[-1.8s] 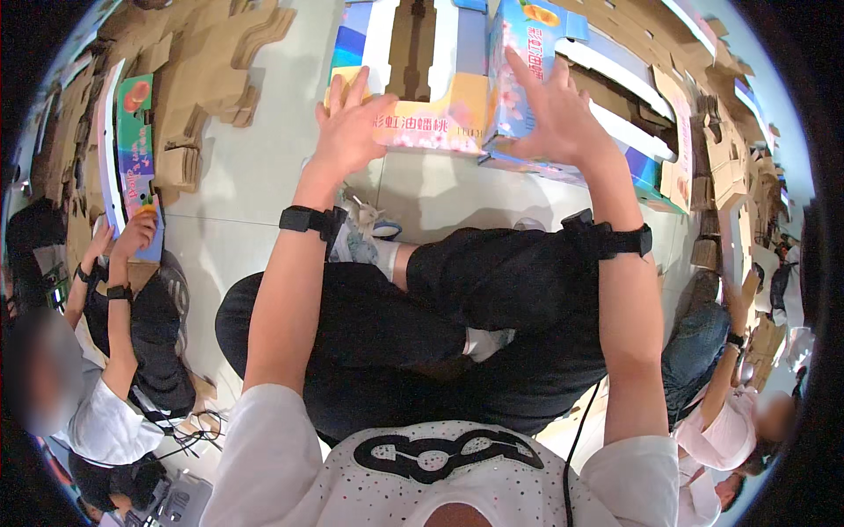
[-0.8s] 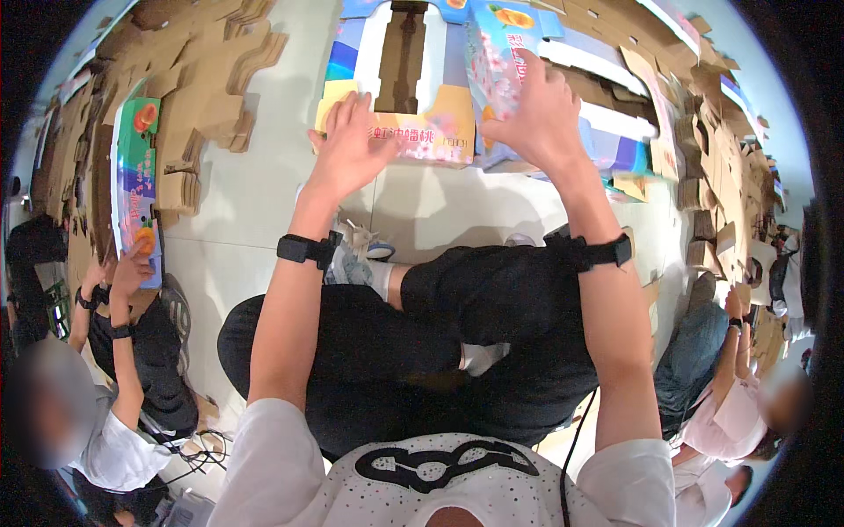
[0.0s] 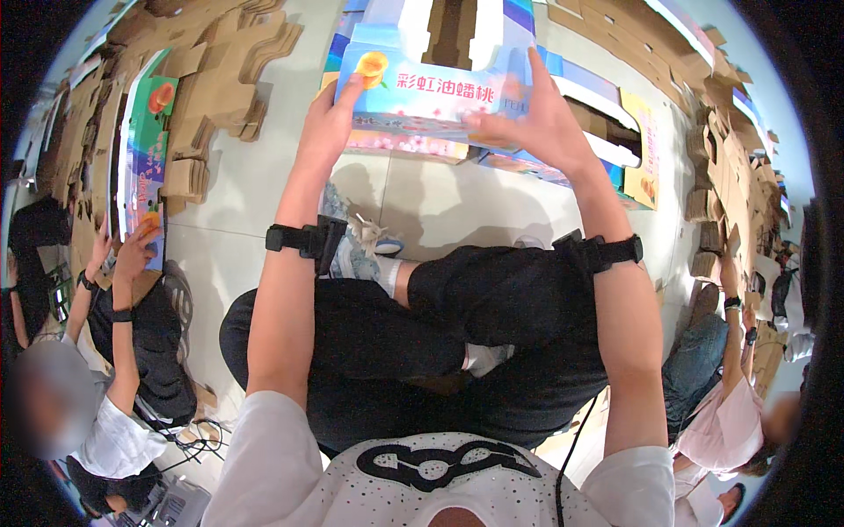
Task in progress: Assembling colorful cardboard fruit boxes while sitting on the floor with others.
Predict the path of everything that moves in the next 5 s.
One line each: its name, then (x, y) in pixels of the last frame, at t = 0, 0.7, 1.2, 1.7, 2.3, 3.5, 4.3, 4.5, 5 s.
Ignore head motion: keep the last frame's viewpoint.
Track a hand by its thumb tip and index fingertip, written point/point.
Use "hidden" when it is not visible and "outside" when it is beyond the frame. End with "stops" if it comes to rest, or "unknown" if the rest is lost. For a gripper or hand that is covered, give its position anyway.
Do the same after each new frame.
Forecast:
colorful cardboard peach box: (446, 59) (422, 52) (451, 45) (427, 41) (427, 24) (465, 66) (459, 68) (428, 72) (397, 67)
left hand: (353, 74)/(353, 82) (316, 74)/(316, 89) (348, 74)/(363, 111) (324, 88)/(305, 99) (307, 85)/(316, 93) (271, 59)/(309, 102) (261, 71)/(274, 69) (285, 67)/(321, 68) (326, 87)/(322, 111)
right hand: (477, 124)/(527, 54) (466, 90)/(483, 89) (588, 57)/(594, 71) (499, 81)/(499, 92) (481, 85)/(502, 84) (594, 67)/(594, 68) (582, 50)/(588, 44) (534, 70)/(531, 67) (462, 103)/(478, 86)

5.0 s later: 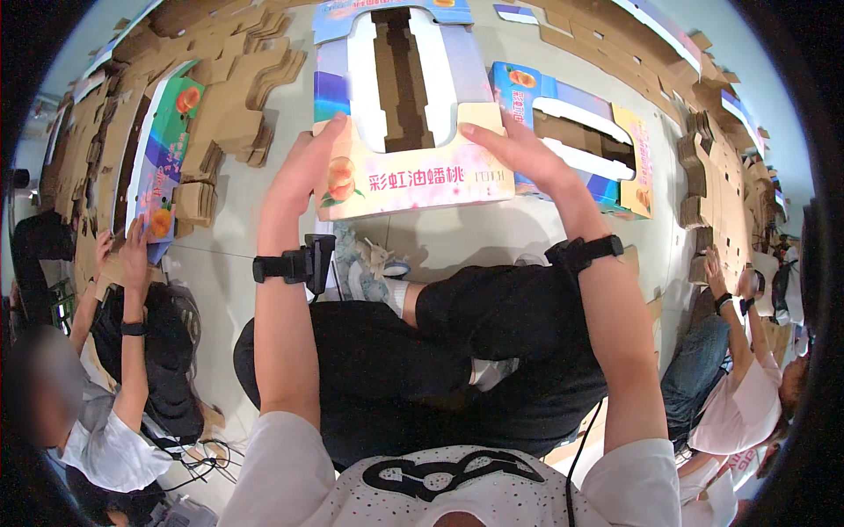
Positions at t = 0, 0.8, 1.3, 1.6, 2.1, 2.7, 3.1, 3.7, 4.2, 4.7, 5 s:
colorful cardboard peach box: (406, 103) (500, 84) (705, 134) (633, 110) (680, 123) (678, 184) (682, 191) (683, 184) stops
colorful cardboard peach box: (575, 138) (575, 138) (575, 138) (575, 138) (575, 138) (575, 138) (575, 138) (575, 138) (560, 145) (554, 141) (554, 141)
colorful cardboard peach box: (402, 151) (402, 151) (417, 110) (417, 100) (418, 101) (414, 102) (420, 102) (412, 101) (400, 98) (404, 100) (406, 101)
left hand: (335, 118)/(330, 140) (304, 87)/(339, 89) (404, 140)/(386, 125) (417, 198)/(403, 155) (421, 197)/(405, 160) (420, 197)/(408, 161) (424, 198)/(411, 161) (403, 179)/(393, 152) (392, 190)/(406, 144) (412, 177)/(408, 134) (410, 131)/(387, 116)
right hand: (464, 132)/(478, 114) (536, 97)/(514, 105) (549, 130)/(540, 140) (585, 151)/(617, 88) (649, 169)/(678, 128) (664, 178)/(682, 184) (658, 195)/(678, 195) (564, 206)/(557, 149) (547, 202)/(526, 149) (515, 153)/(526, 98) (565, 102)/(556, 97)

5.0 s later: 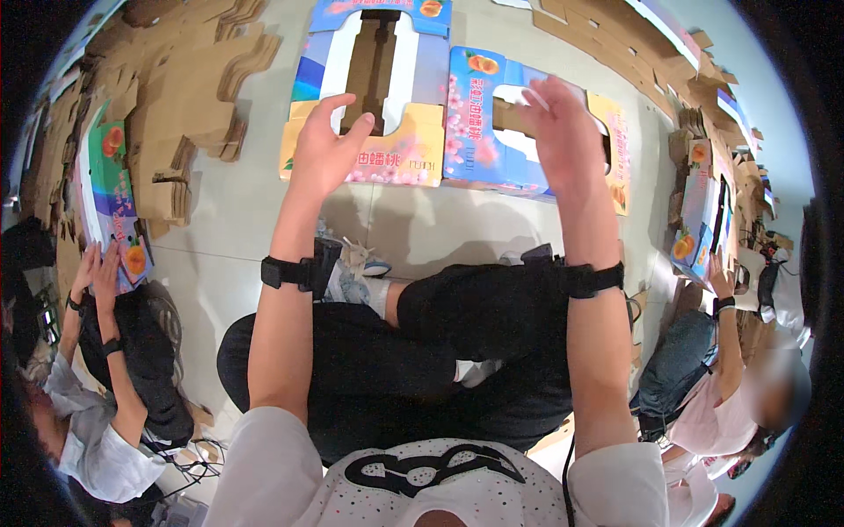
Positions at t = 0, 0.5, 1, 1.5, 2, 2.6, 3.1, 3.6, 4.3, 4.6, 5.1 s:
colorful cardboard peach box: (534, 129) (531, 129) (523, 130) (464, 90) (393, 99) (391, 96) (360, 102) (411, 94) (385, 96) (379, 92) (376, 82)
colorful cardboard peach box: (373, 86) (371, 93) (364, 98) (351, 162) stops
left hand: (376, 119)/(353, 102) (338, 135)/(291, 117) (329, 114)/(285, 102) (298, 104)/(280, 120) (285, 95)/(300, 89) (297, 98)/(306, 109) (279, 100)/(286, 108) (315, 89)/(351, 137) (209, 110)/(214, 112) (230, 106)/(252, 112) (240, 101)/(251, 109)
right hand: (551, 90)/(541, 82) (447, 153)/(487, 103) (443, 130)/(490, 89) (436, 123)/(467, 31) (454, 90)/(507, 48) (466, 88)/(469, 74) (420, 135)/(446, 109) (545, 66)/(556, 83) (571, 61)/(550, 65) (519, 93)/(535, 91) (529, 91)/(533, 106)

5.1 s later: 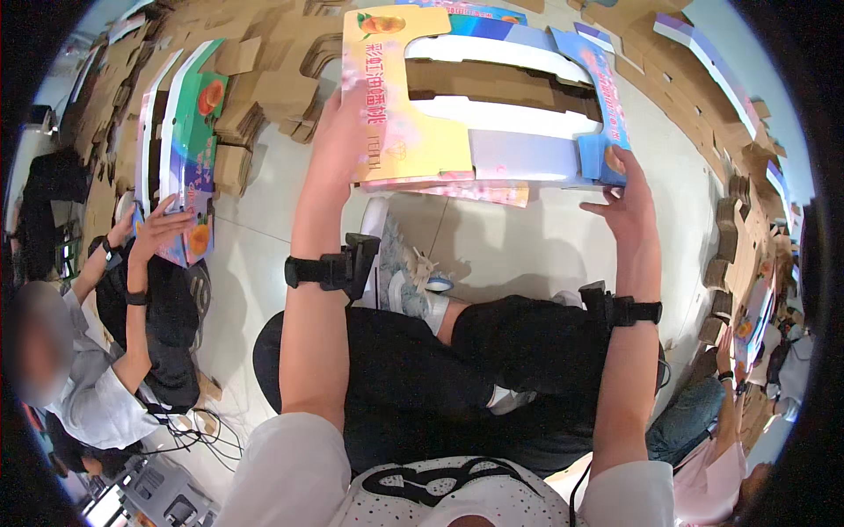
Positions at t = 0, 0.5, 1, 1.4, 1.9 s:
colorful cardboard peach box: (485, 103) (516, 124) (507, 112) (493, 108) (494, 115)
left hand: (346, 84)/(348, 95) (466, 168)/(440, 201) (339, 85)/(356, 100) (317, 84)/(363, 92) (393, 100)/(393, 129)
right hand: (618, 146)/(614, 158) (594, 139)/(596, 142) (571, 133)/(579, 133) (591, 119)/(593, 110) (583, 124)/(569, 106)

